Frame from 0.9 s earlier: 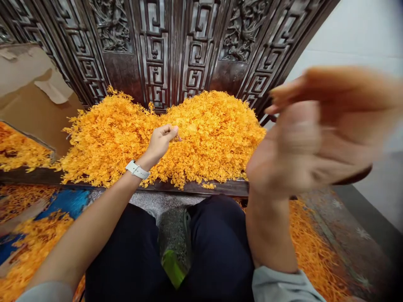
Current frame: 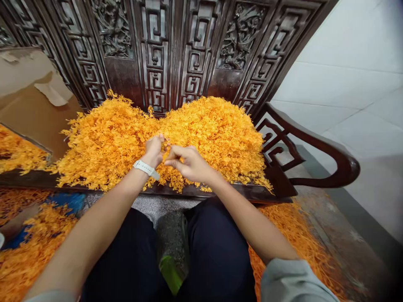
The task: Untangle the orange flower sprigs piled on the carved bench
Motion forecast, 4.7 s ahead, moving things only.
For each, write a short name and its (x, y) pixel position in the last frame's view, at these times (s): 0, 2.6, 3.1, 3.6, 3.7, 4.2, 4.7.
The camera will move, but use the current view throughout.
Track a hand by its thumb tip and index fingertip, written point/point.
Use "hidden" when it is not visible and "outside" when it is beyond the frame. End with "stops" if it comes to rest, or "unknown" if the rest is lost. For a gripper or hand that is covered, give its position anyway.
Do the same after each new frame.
bunch of thin orange flower stems: (165, 148) (166, 139) (165, 139) (166, 133) (170, 133) (171, 136) (175, 141)
left hand: (162, 139)/(159, 137) (167, 134)/(169, 140) (169, 135)/(170, 142) (169, 129)/(171, 132) (172, 130)/(173, 130) (168, 132)/(168, 135) (173, 138)/(171, 141)

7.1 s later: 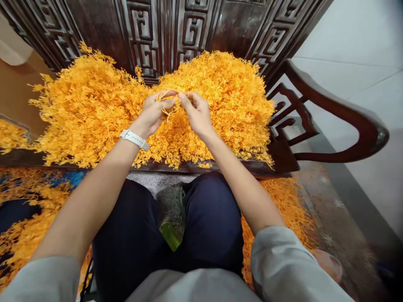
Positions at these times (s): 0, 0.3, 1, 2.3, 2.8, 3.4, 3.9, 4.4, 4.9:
bunch of thin orange flower stems: (168, 102) (169, 106) (144, 99) (130, 96) (158, 101) (128, 102) (156, 102) (132, 99) (134, 97)
left hand: (177, 101)/(174, 95) (171, 91)/(169, 97) (155, 94)/(149, 94) (137, 91)/(130, 87) (163, 89)/(161, 87) (131, 94)/(125, 89) (156, 96)/(152, 89) (132, 94)/(125, 90) (133, 86)/(129, 83)
right hand: (179, 94)/(175, 98) (179, 92)/(178, 94) (162, 100)/(151, 95) (153, 121)/(148, 121) (161, 108)/(166, 107) (156, 110)/(157, 105) (162, 108)/(172, 115) (160, 107)/(166, 119) (162, 110)/(163, 111)

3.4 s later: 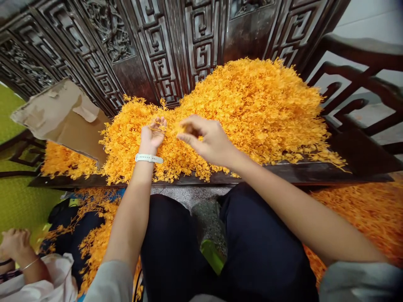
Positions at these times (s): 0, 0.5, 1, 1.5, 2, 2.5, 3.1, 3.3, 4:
bunch of thin orange flower stems: (159, 128) (180, 123) (161, 124) (163, 123) (152, 128) (152, 125) (162, 118) (181, 120) (172, 126)
left hand: (160, 121)/(156, 119) (180, 118)/(176, 114) (161, 121)/(156, 120) (161, 115)/(158, 115) (145, 116)/(146, 122) (146, 112)/(147, 116) (173, 111)/(166, 115) (191, 116)/(182, 113) (177, 111)/(173, 114)
right hand: (181, 132)/(181, 128) (186, 127)/(195, 131) (184, 130)/(190, 137) (186, 129)/(187, 130) (186, 129)/(190, 133) (194, 131)/(193, 128) (193, 122)/(197, 121) (192, 120)/(198, 121) (209, 110)/(213, 97)

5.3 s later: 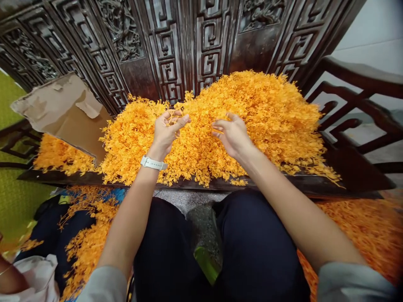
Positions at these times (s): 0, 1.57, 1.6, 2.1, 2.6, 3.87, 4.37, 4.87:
bunch of thin orange flower stems: (173, 118) (163, 123) (165, 124) (165, 137) (149, 148) (128, 150) (133, 150) (144, 141)
left hand: (189, 115)/(178, 115) (170, 109)/(163, 119) (172, 110)/(165, 119) (177, 133)/(168, 136) (155, 143)/(150, 148) (136, 141)/(133, 151) (137, 142)/(137, 148) (147, 132)/(152, 143)
right hand: (212, 119)/(219, 107) (208, 159)/(198, 140) (208, 159)/(198, 140) (190, 205)/(191, 207) (167, 213)/(167, 206) unknown

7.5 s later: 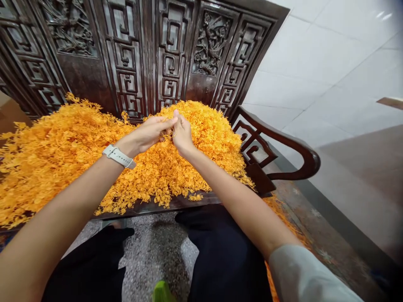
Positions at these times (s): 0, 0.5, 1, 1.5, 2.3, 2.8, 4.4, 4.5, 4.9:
bunch of thin orange flower stems: (166, 129) (167, 122) (174, 127) (171, 128) (161, 120) (152, 113) hidden (166, 133) (167, 121)
branched orange flower sprig: hidden hidden hidden hidden hidden hidden (161, 100) (167, 96) (173, 112)
left hand: (178, 119)/(175, 127) (175, 116)/(171, 123) (180, 119)/(178, 124) (179, 126)/(171, 127) (170, 113)/(167, 117) (152, 100)/(152, 106) unknown

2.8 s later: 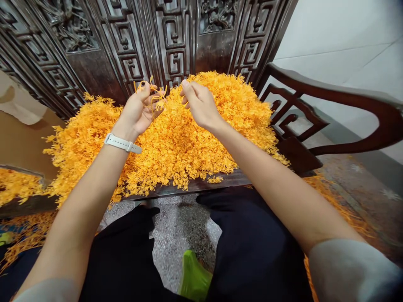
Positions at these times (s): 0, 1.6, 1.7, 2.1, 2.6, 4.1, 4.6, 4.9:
bunch of thin orange flower stems: (155, 96) hidden (171, 115) (171, 101) (168, 103) (152, 106) (160, 109) hidden
branched orange flower sprig: hidden (163, 79) (166, 71) (177, 89) (162, 79) hidden hidden hidden
branched orange flower sprig: hidden hidden hidden hidden hidden (165, 81) (174, 71) hidden
right hand: (178, 81)/(182, 100) (201, 82)/(198, 82) (201, 83)/(198, 82) (176, 90)/(175, 98) (182, 81)/(182, 95) (196, 78)/(198, 86) (191, 83)/(194, 97) unknown

